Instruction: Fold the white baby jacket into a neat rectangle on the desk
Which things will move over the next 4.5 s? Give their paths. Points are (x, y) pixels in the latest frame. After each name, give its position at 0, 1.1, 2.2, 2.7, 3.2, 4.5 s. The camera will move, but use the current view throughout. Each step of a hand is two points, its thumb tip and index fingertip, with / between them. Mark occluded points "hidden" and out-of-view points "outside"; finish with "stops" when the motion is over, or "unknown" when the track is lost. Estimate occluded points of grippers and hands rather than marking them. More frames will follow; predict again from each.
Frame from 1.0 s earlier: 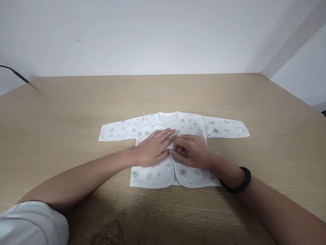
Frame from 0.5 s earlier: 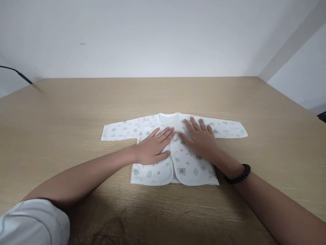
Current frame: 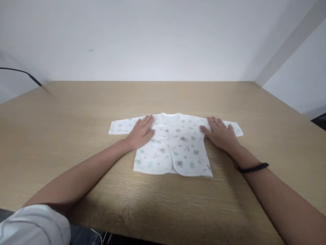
white patterned baby jacket: (172, 143) (172, 143) (169, 172) (174, 95) (169, 136) (171, 143)
left hand: (155, 131)/(155, 118) (133, 121)/(128, 115) (133, 140)/(131, 143) (122, 109)/(127, 108) (130, 134)/(128, 141) (145, 133)/(149, 128)
right hand: (203, 127)/(208, 118) (224, 125)/(225, 122) (215, 144)/(209, 148) (231, 118)/(216, 113) (216, 143)/(218, 151) (198, 141)/(192, 120)

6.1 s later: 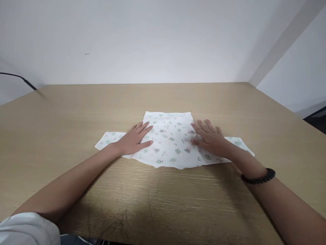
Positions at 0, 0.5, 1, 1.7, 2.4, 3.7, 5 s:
white patterned baby jacket: (170, 141) (169, 141) (169, 141) (168, 140) (165, 138) (168, 138) (171, 131)
left hand: (152, 143)/(154, 128) (121, 137)/(113, 137) (109, 132)/(112, 128) (118, 122)/(123, 110) (147, 142)/(153, 133) (152, 175)/(165, 149) (144, 148)/(151, 139)

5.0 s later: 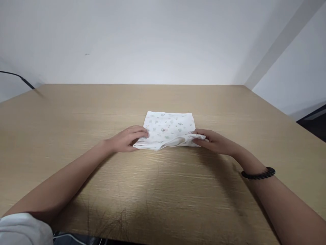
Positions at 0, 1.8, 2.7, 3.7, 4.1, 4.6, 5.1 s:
white patterned baby jacket: (170, 131) (170, 131) (170, 133) (169, 132) (169, 132) (170, 136) (170, 139)
left hand: (142, 148)/(149, 139) (147, 129)/(144, 135) (145, 136)/(150, 124) (146, 133)/(146, 123) (157, 152)/(160, 134) (160, 159)/(165, 141) (169, 178)/(176, 148)
right hand: (194, 142)/(190, 142) (195, 128)/(197, 135) (194, 135)/(193, 122) (195, 133)/(195, 124) (183, 141)/(182, 129) (185, 145)/(184, 134) (173, 147)/(175, 133)

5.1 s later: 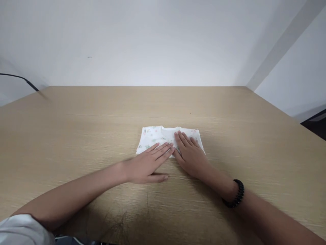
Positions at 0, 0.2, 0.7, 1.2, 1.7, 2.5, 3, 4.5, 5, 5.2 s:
white patterned baby jacket: (171, 141) (169, 141) (169, 141) (169, 141) (167, 146) (170, 151) (170, 151) (172, 149) stops
left hand: (169, 181)/(177, 151) (170, 182)/(177, 151) (167, 171)/(162, 141) (139, 144)/(137, 133) (161, 152)/(156, 129) (169, 168)/(161, 141) (167, 167)/(157, 139) (144, 134)/(142, 136) stops
right hand: (173, 149)/(175, 135) (175, 148)/(177, 134) (181, 144)/(187, 131) (181, 143)/(184, 131) (178, 150)/(178, 137) (170, 153)/(171, 138) (177, 145)/(178, 132) (199, 136)/(199, 137) stops

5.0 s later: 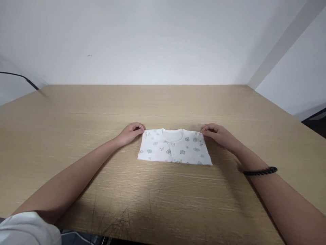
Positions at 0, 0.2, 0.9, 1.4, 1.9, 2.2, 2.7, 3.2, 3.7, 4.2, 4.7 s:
left hand: (145, 131)/(143, 134) (146, 131)/(145, 134) (147, 130)/(145, 134) (146, 130)/(144, 134) (147, 132)/(143, 135) (145, 131)/(142, 135) (147, 131)/(144, 136) (147, 131)/(144, 134) (146, 129)/(145, 127) (165, 164)/(171, 142) (166, 172)/(170, 144)
right hand: (203, 132)/(203, 135) (202, 133)/(202, 135) (200, 134)/(200, 136) (201, 132)/(203, 135) (200, 133)/(203, 137) (201, 132)/(202, 136) (200, 134)/(204, 138) (200, 133)/(203, 137) (200, 133)/(200, 127) (181, 148)/(177, 132) (180, 151)/(176, 136)

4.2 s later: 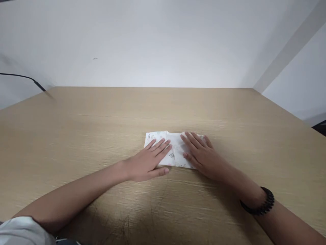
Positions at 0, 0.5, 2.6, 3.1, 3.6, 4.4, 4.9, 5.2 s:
white patterned baby jacket: (176, 150) (176, 150) (169, 222) (169, 238) (171, 229) (172, 224) (176, 228) (174, 229)
left hand: (168, 170)/(175, 147) (169, 179)/(173, 149) (176, 230)/(168, 223) outside/(150, 244) outside/(160, 239) (175, 244)/(159, 237) (174, 233)/(172, 241) (171, 226)/(170, 236)
right hand: (184, 154)/(180, 136) (183, 157)/(179, 141) outside outside outside/(187, 235) (173, 241)/(183, 234) outside/(200, 244) outside/(189, 234)

